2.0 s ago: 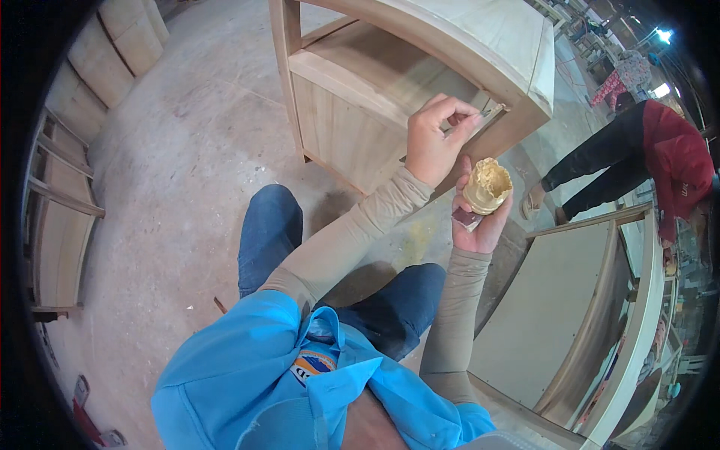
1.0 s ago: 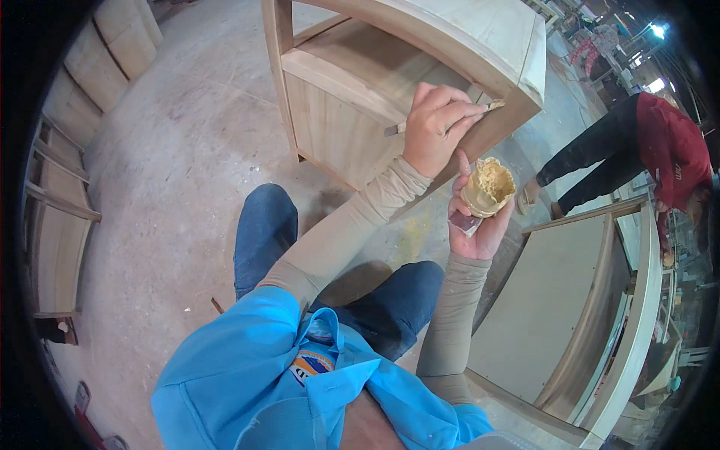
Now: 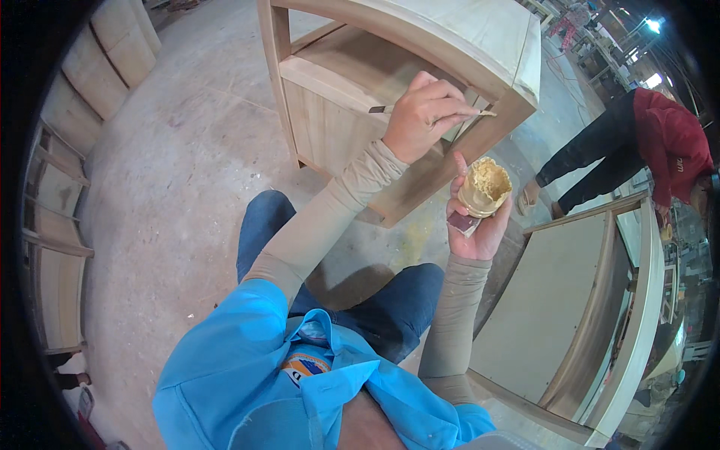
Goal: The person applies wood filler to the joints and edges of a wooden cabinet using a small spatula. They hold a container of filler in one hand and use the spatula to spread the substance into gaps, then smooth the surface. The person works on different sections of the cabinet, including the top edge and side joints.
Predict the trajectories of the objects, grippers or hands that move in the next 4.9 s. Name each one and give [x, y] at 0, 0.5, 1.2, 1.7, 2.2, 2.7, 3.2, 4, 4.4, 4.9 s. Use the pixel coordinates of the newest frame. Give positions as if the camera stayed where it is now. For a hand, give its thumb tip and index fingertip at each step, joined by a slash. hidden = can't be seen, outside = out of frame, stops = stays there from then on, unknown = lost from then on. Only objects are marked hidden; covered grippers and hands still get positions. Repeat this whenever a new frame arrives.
small metal spatula: [433, 110] [434, 110] [434, 105] [428, 108] [423, 104] [428, 107] [431, 99] [434, 98] stops
left hand: [461, 116]/[474, 107] [461, 113]/[475, 104] [465, 112]/[479, 103] [460, 118]/[473, 108] [454, 112]/[470, 101] [458, 115]/[475, 105] [463, 113]/[480, 103] [464, 103]/[480, 92] [474, 101]/[486, 91] [473, 106]/[490, 99]

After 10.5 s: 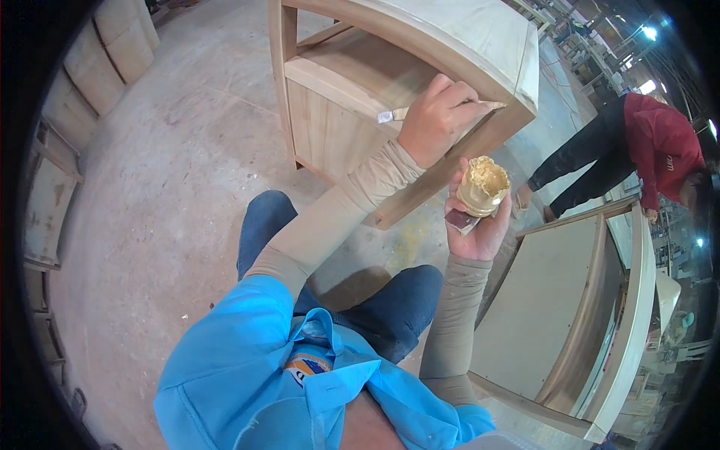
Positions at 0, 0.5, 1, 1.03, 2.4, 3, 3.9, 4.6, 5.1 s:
small metal spatula: [442, 110] [461, 116] [443, 128] [441, 126] [438, 91] [440, 93] [437, 105] [428, 111] [443, 115]
left hand: [472, 117]/[490, 107] [481, 109]/[484, 100] [476, 116]/[479, 107] [475, 116]/[479, 106] [477, 102]/[487, 95] [479, 103]/[488, 95] [479, 111]/[484, 106] [469, 117]/[480, 109] [485, 104]/[489, 97]

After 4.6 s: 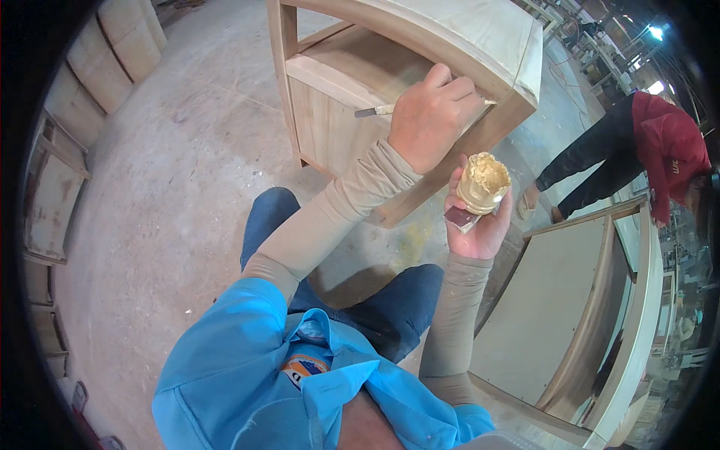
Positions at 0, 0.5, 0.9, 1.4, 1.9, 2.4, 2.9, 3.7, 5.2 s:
small metal spatula: [425, 107] [441, 110] [438, 109] [442, 111] [435, 118] [429, 119] [427, 102] [437, 84] [410, 166]
container of yellow wood filler: [483, 183] [484, 184] [483, 184] [483, 183] [483, 184] [484, 184] [484, 184] [486, 183] [446, 240]
dark red sandpaper piece: [461, 218] [462, 218] [461, 218] [462, 218] [462, 219] [462, 218] [463, 218] [464, 217] [451, 200]
left hand: [467, 113]/[479, 104] [483, 99]/[487, 91] [484, 102]/[491, 92] [481, 108]/[489, 99] [477, 115]/[483, 106] [470, 116]/[479, 108] [466, 111]/[477, 103] [481, 96]/[488, 87] [431, 185]/[427, 186]
right hand: [508, 187]/[485, 159] [508, 184]/[489, 161] [509, 187]/[483, 160] [509, 187]/[484, 159] [507, 184]/[488, 161] [507, 184]/[488, 161] [508, 186]/[484, 158] [510, 185]/[486, 158] [479, 208]/[429, 195]

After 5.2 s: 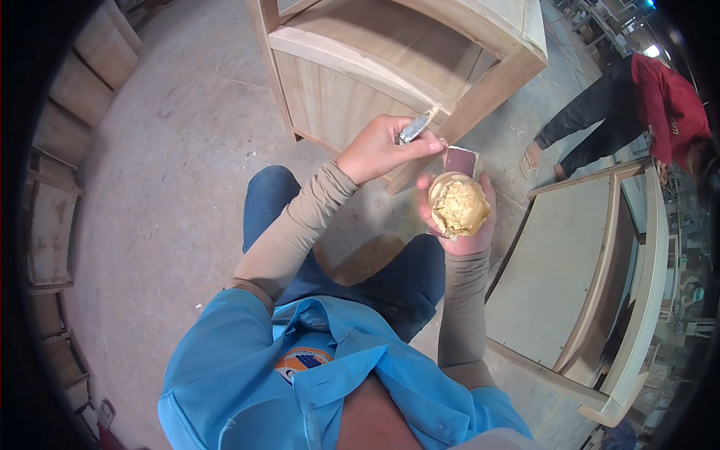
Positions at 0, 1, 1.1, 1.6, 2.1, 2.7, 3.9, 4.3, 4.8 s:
small metal spatula: [414, 128] [443, 71] [459, 67] [478, 71] [482, 76] [483, 76] [477, 75] [461, 95] [443, 83]
container of yellow wood filler: [458, 205] [446, 217] [447, 217] [456, 217] [462, 217] hidden [474, 213] stops
dark red sandpaper piece: [460, 162] [469, 63] [484, 57] [501, 45] [507, 45] [507, 49] [505, 48] [488, 70] [446, 129]
left hand: [439, 147]/[433, 149] [471, 72]/[475, 60] [486, 63]/[481, 54] [507, 52]/[487, 47] [506, 52]/[491, 51] [506, 55]/[493, 51] [507, 57]/[491, 51] [490, 76]/[476, 71] [467, 78]/[464, 53]
right hand: [490, 169]/[437, 158] [471, 195]/[437, 168] [472, 195]/[438, 169] [481, 199]/[450, 173] [486, 199]/[455, 174] unknown

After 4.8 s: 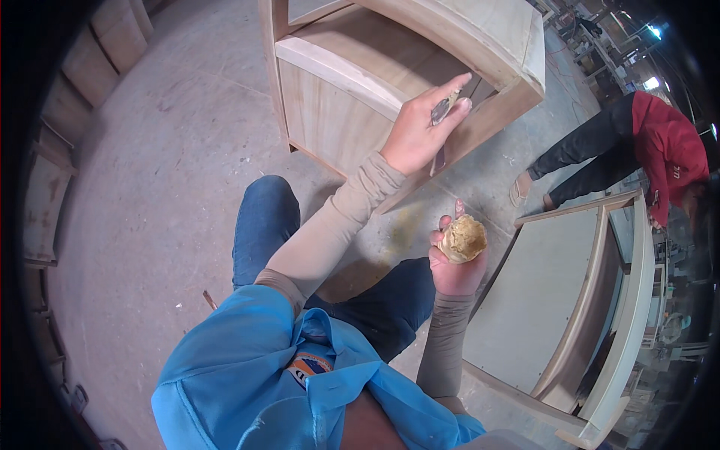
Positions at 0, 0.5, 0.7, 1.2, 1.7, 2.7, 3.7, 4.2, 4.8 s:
small metal spatula: [441, 110] [456, 111] [467, 110] [479, 104] [464, 117] [390, 185] [344, 174] [414, 128] [424, 138]
container of yellow wood filler: [462, 240] [462, 237] [463, 235] [464, 235] [463, 236] [471, 198] [380, 218] [472, 211] [485, 194]
dark red sandpaper piece: [439, 155] [487, 90] [505, 88] [518, 79] [500, 94] [404, 169] [353, 195] [454, 185] [463, 170]
left hand: [465, 107]/[464, 81] [488, 99]/[477, 90] [503, 96]/[494, 88] [518, 87]/[504, 80] [498, 101]/[485, 96] [409, 171]/[402, 166] [363, 177]/[346, 156] [412, 136]/[409, 129] [428, 152]/[441, 128]
right hand: [483, 233]/[460, 203] [484, 231]/[460, 201] [483, 229]/[460, 201] [484, 229]/[461, 202] [484, 230]/[462, 202] [486, 193]/[465, 171] [391, 195]/[361, 194] [486, 200]/[466, 179] [498, 187]/[481, 161]

